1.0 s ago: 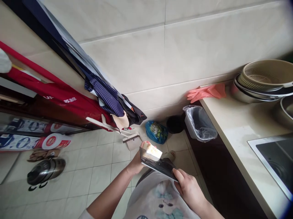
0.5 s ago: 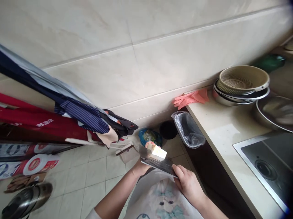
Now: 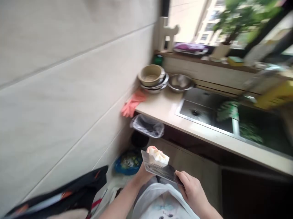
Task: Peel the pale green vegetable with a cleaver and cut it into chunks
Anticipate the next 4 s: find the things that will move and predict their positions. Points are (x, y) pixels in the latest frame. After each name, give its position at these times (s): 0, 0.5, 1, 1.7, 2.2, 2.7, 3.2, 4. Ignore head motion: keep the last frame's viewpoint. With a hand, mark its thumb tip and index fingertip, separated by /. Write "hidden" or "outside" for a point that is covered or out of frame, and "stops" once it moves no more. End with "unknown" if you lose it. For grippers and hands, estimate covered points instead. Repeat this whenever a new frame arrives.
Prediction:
steel cleaver: (160, 170) outside outside outside outside outside outside outside
pale green vegetable piece: (217, 210) outside outside outside outside outside outside outside
right hand: (181, 182)/(174, 176) outside outside outside outside outside outside outside

